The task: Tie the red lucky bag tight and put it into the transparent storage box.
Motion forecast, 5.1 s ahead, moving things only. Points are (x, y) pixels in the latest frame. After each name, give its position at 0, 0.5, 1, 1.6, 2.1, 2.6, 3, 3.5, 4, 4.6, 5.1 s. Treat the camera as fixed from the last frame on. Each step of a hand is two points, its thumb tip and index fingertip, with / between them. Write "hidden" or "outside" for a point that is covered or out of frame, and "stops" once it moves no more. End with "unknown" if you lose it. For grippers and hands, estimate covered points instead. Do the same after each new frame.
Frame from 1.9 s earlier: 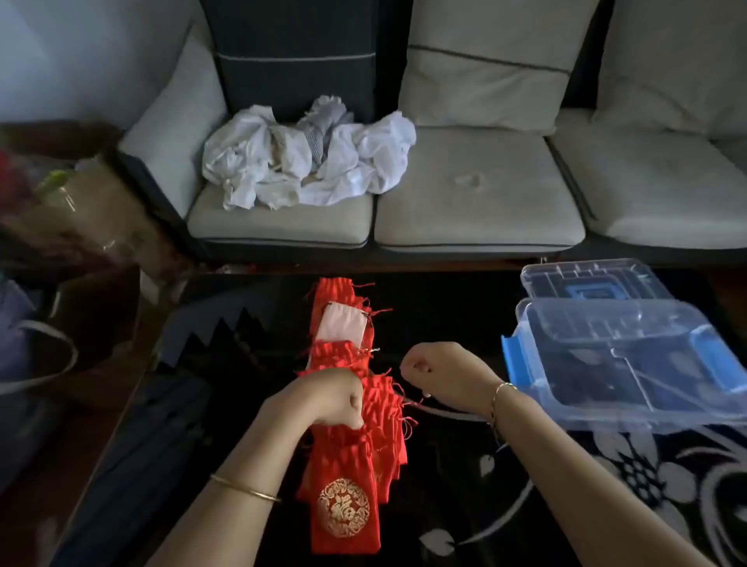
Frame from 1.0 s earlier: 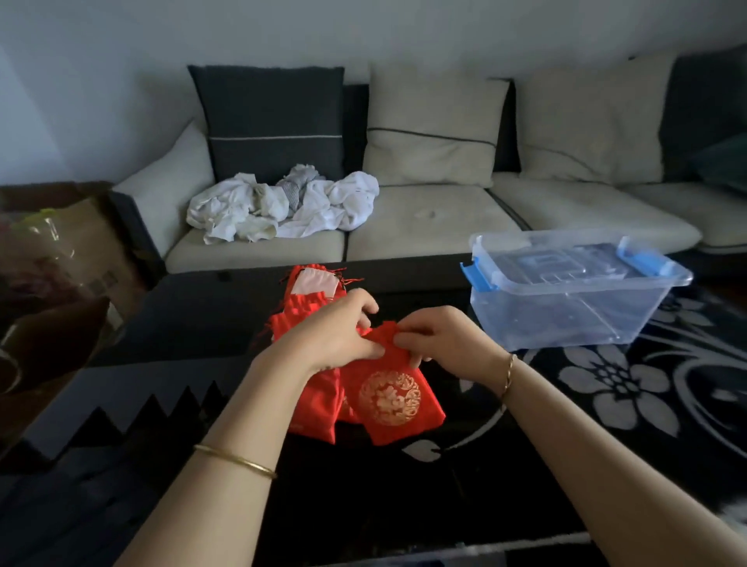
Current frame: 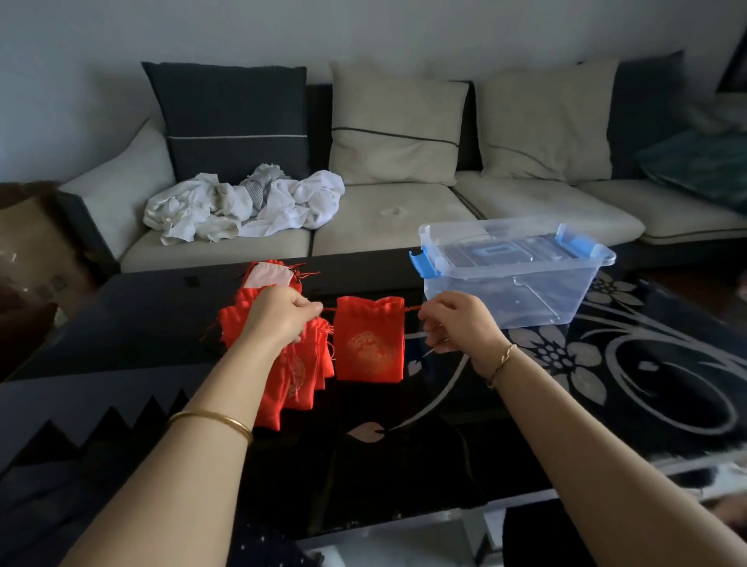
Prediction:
red drawstring lucky bag with gold emblem: (369, 340) (351, 350) (346, 345) (357, 356) (355, 357) (365, 371) (357, 385) (352, 380) (363, 369) (358, 349) (363, 374)
left hand: (318, 302)/(312, 318) (272, 304)/(264, 313) (329, 260)/(347, 273) (352, 283)/(362, 290) (339, 291)/(348, 296) (351, 301)/(352, 287) (351, 293)/(363, 260) (341, 306)/(359, 300) (342, 300)/(361, 294) (287, 305)/(303, 311) (359, 302)/(364, 302)
right hand: (425, 308)/(420, 319) (431, 305)/(423, 306) (387, 258)/(374, 274) (356, 276)/(343, 295) (358, 296)/(356, 305) (366, 304)/(346, 299) (352, 313)/(338, 325) (374, 300)/(359, 308) (391, 295)/(377, 297) (413, 315)/(406, 315) (383, 281)/(375, 284)

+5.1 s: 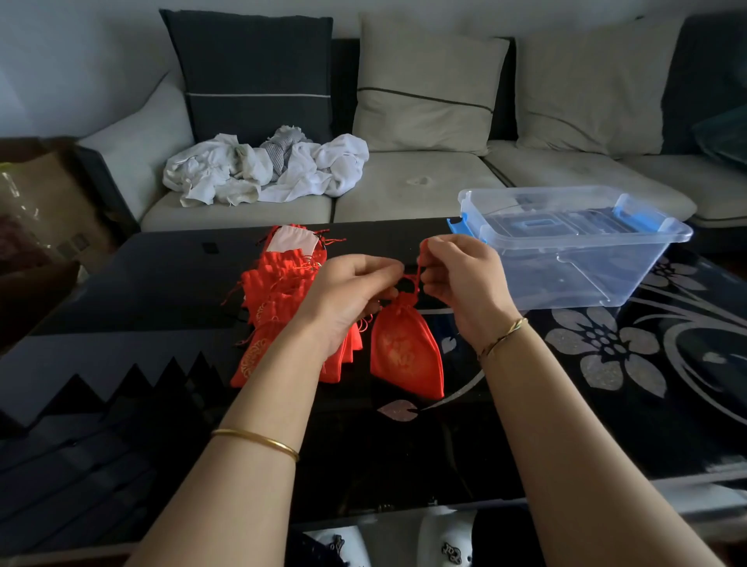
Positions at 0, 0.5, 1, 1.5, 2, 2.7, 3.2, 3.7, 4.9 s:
red drawstring lucky bag with gold emblem: (405, 348) (417, 354) (415, 356) (386, 353) (382, 346) (395, 338) (419, 329) (541, 183) (467, 285)
left hand: (400, 269)/(405, 268) (402, 269)/(408, 279) (383, 264)/(391, 268) (385, 282)/(369, 245) (392, 279)/(398, 271) (392, 276)/(394, 283) (439, 258)/(441, 264) (492, 212)/(482, 217) (397, 229)/(384, 219)
right hand: (427, 246)/(419, 249) (423, 254)/(407, 260) (383, 289)/(393, 277) (394, 277)/(389, 282) (401, 282)/(395, 284) (441, 275)/(434, 277) (442, 283)/(439, 285) (579, 160)/(566, 164) (466, 210)/(459, 214)

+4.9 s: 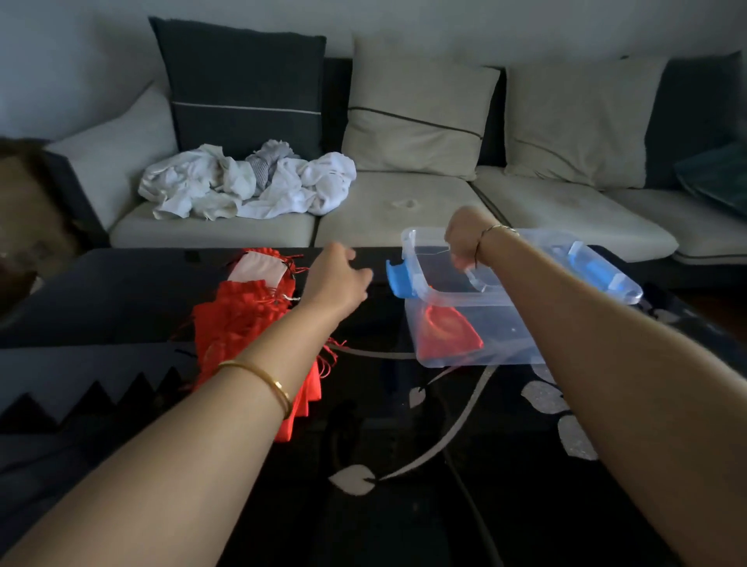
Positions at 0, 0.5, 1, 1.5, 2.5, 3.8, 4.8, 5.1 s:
small red drawstring lucky bag: hidden hidden (292, 372) (308, 386) (385, 392) (364, 374) (394, 417) (359, 407)
left hand: (365, 267)/(353, 254) (248, 341)/(255, 322) (249, 354)/(260, 349) (310, 345)/(304, 354) (308, 347)/(313, 361) (313, 280)/(323, 308) (380, 329)/(391, 330) (378, 332)/(389, 336)
right hand: (441, 249)/(435, 251) (341, 357)/(322, 349) (303, 370)/(294, 355) (316, 357)/(303, 354) (446, 361)/(433, 364) (446, 311)/(437, 327) (390, 314)/(369, 331) (388, 315)/(361, 320)

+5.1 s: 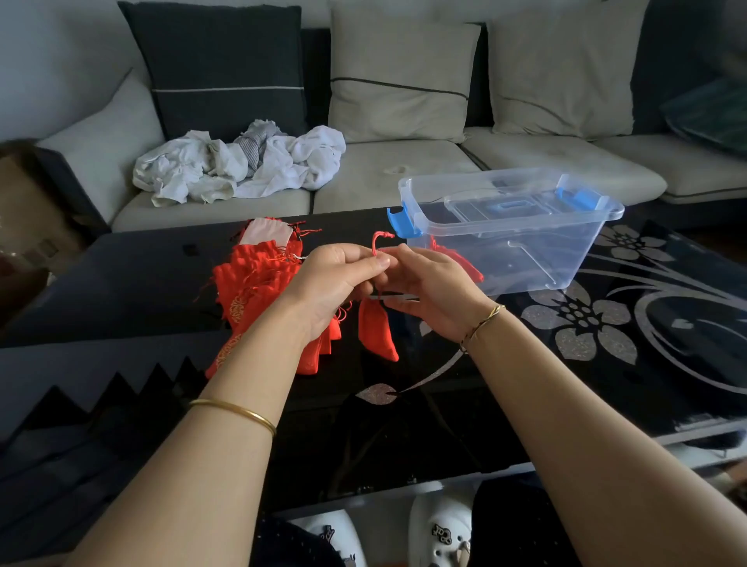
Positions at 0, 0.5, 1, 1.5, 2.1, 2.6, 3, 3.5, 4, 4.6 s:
small red drawstring lucky bag: (376, 330) (368, 312) (378, 348) (372, 336) (387, 299) (403, 337) (389, 335) (382, 327) (388, 324) (395, 310)
left hand: (387, 260)/(397, 263) (371, 263)/(381, 253) (378, 272)/(395, 250) (375, 263)/(387, 248) (339, 247)/(345, 266) (399, 297)/(397, 307) (378, 279)/(390, 296) (365, 280)/(374, 289) (388, 284)/(393, 280) (364, 274)/(360, 282)
right hand: (394, 246)/(370, 255) (389, 284)/(387, 281) (384, 276)/(370, 275) (388, 270)/(381, 285) (425, 290)/(433, 285) (398, 244)/(387, 267) (399, 283)/(393, 285) (369, 294)/(368, 286) (390, 289)/(389, 297) (412, 281)/(411, 288)

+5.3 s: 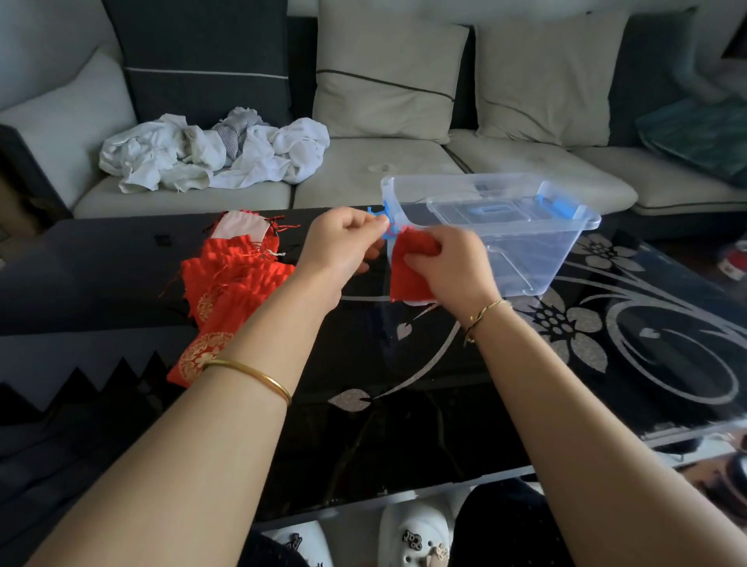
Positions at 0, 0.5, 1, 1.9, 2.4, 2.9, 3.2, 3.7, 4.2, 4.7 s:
small red drawstring lucky bag: (412, 267) (432, 244) (419, 264) (419, 264) hidden hidden hidden hidden hidden hidden
red drawstring lucky bag with gold emblem: hidden hidden hidden (280, 328) (358, 329) (371, 319) (369, 319) (367, 319) (375, 317) (375, 313)
left hand: (383, 216)/(384, 224) (397, 196)/(397, 191) (337, 218)/(347, 208) (263, 289)/(264, 292) (358, 286)/(338, 242) (317, 271)/(330, 274) (332, 296)/(330, 272) (304, 271)/(312, 256) (265, 256)/(263, 279) (332, 215)/(359, 233)
right hand: (408, 248)/(406, 248) (430, 232)/(433, 237) (416, 183)/(408, 181) (294, 318)/(300, 297) (384, 267)/(382, 272) (413, 288)/(394, 272) (413, 288)/(390, 271) (418, 281)/(421, 293) (456, 269)/(460, 270) (421, 221)/(411, 238)

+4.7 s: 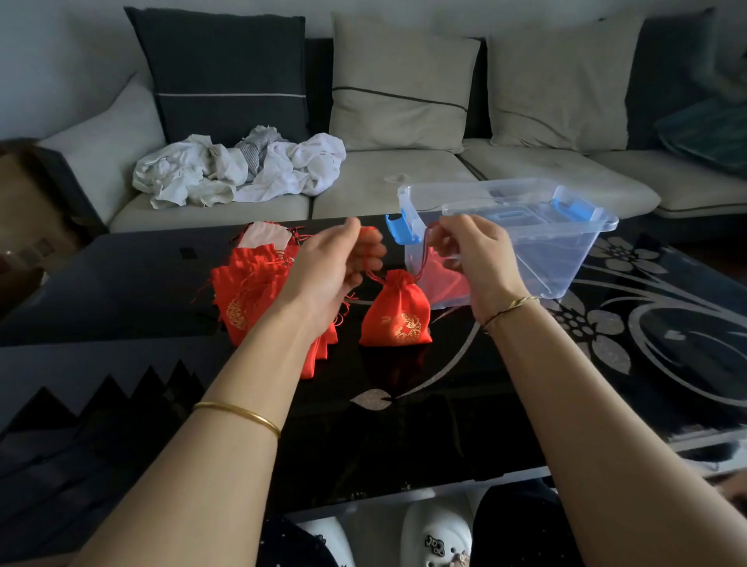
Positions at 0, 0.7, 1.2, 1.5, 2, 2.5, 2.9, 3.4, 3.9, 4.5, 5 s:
red drawstring lucky bag with gold emblem: (397, 312) (385, 339) (377, 319) (378, 330) (387, 334) (380, 317) (380, 340) (380, 339) (372, 335) (383, 328) (389, 327)
left hand: (355, 220)/(380, 237) (397, 241)/(403, 244) (389, 260)/(390, 253) (384, 260)/(403, 234) (379, 252)/(390, 242) (338, 260)/(353, 262) (395, 266)/(399, 270) (375, 259)/(382, 267) (364, 259)/(371, 264) (370, 267)/(379, 262) (373, 263)/(372, 268)
right hand: (440, 224)/(431, 240) (399, 242)/(389, 260) (409, 269)/(404, 287) (395, 267)/(376, 263) (403, 245)/(391, 264) (433, 266)/(433, 280) (414, 220)/(410, 249) (395, 267)/(397, 263) (376, 278)/(374, 268) (385, 275)/(386, 276) (390, 274)/(385, 278)

